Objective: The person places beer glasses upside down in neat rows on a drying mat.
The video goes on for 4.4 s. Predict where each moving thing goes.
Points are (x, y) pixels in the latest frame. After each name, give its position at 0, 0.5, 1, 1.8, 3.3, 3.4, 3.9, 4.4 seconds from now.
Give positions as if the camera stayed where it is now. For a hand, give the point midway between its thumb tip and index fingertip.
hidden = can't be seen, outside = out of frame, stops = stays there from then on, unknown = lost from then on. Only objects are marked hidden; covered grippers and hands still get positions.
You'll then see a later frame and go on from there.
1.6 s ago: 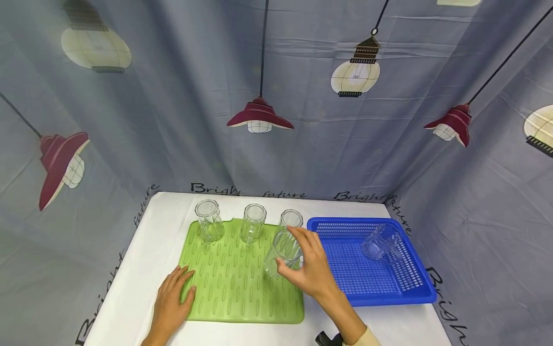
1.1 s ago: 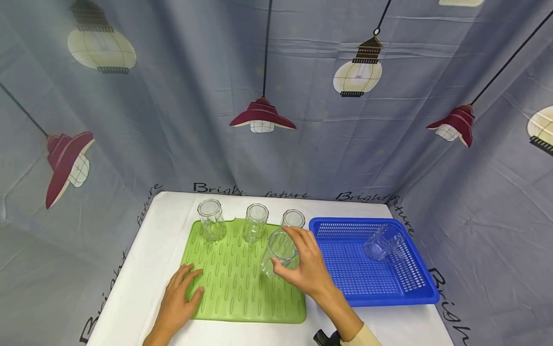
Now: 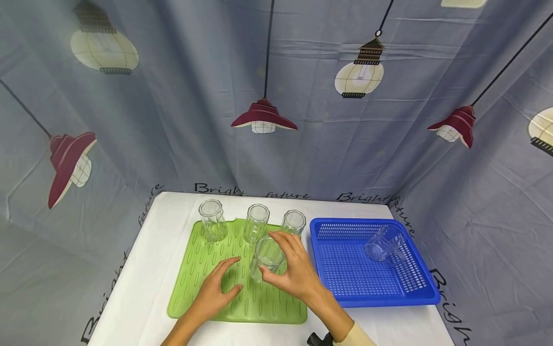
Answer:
clear glass beer mug: (267, 257) (261, 260) (260, 264) (259, 267) (251, 267) (246, 267) (236, 265) (217, 256)
left hand: (249, 272) (259, 271) (266, 274) (264, 274) (254, 265) (253, 263) (246, 260) (226, 251)
right hand: (272, 250) (267, 255) (265, 260) (268, 261) (296, 257) stops

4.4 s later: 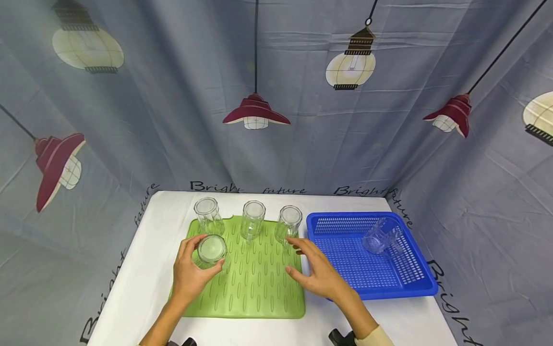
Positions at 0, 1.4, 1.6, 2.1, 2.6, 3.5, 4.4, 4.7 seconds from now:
clear glass beer mug: (213, 254) (200, 253) stops
left hand: (222, 249) (209, 247) (209, 249) (204, 258) (202, 272) (205, 281) stops
right hand: (294, 253) (302, 252) (308, 250) (333, 239) (366, 228) (397, 226) stops

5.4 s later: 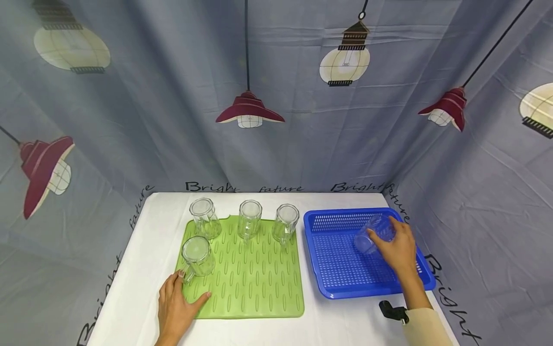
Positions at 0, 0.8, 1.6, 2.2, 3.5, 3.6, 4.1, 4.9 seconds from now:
clear glass beer mug: (373, 235) (362, 233) (355, 231) (347, 229) (317, 235) (315, 235) (298, 240) (277, 251)
left hand: (202, 284) (202, 284) (195, 289) (198, 297) (230, 289) (230, 286) (240, 274) (261, 272)
right hand: (388, 224) (375, 221) (366, 220) (359, 219) (326, 224) (323, 225) (305, 232) (282, 243)

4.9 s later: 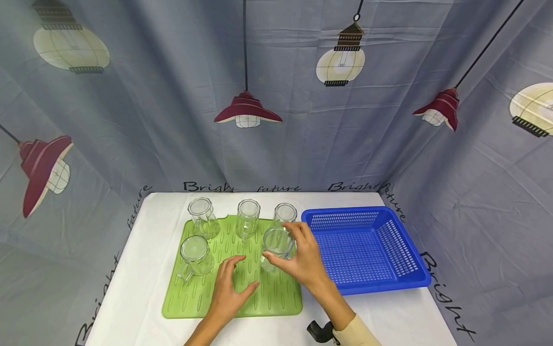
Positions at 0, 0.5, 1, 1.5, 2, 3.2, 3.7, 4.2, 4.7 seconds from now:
clear glass beer mug: (276, 248) (266, 256) (262, 258) (261, 258) (262, 261) (266, 261) (264, 262) (248, 269) (252, 261)
left hand: (259, 270) (265, 270) (265, 268) (263, 268) (263, 270) (259, 271) (259, 266) (258, 264) (263, 257)
right hand: (280, 241) (270, 248) (266, 251) (265, 251) (268, 249) (290, 242) (293, 243) (297, 243) (304, 245)

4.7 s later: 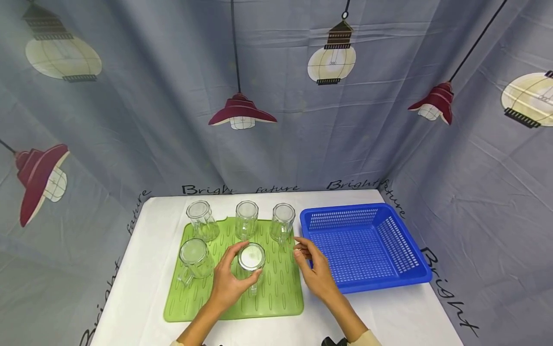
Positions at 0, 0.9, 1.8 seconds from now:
clear glass beer mug: (251, 261) (259, 255) (260, 252)
left hand: (261, 257) (271, 250) (270, 244)
right hand: (302, 245) (316, 256) (316, 256)

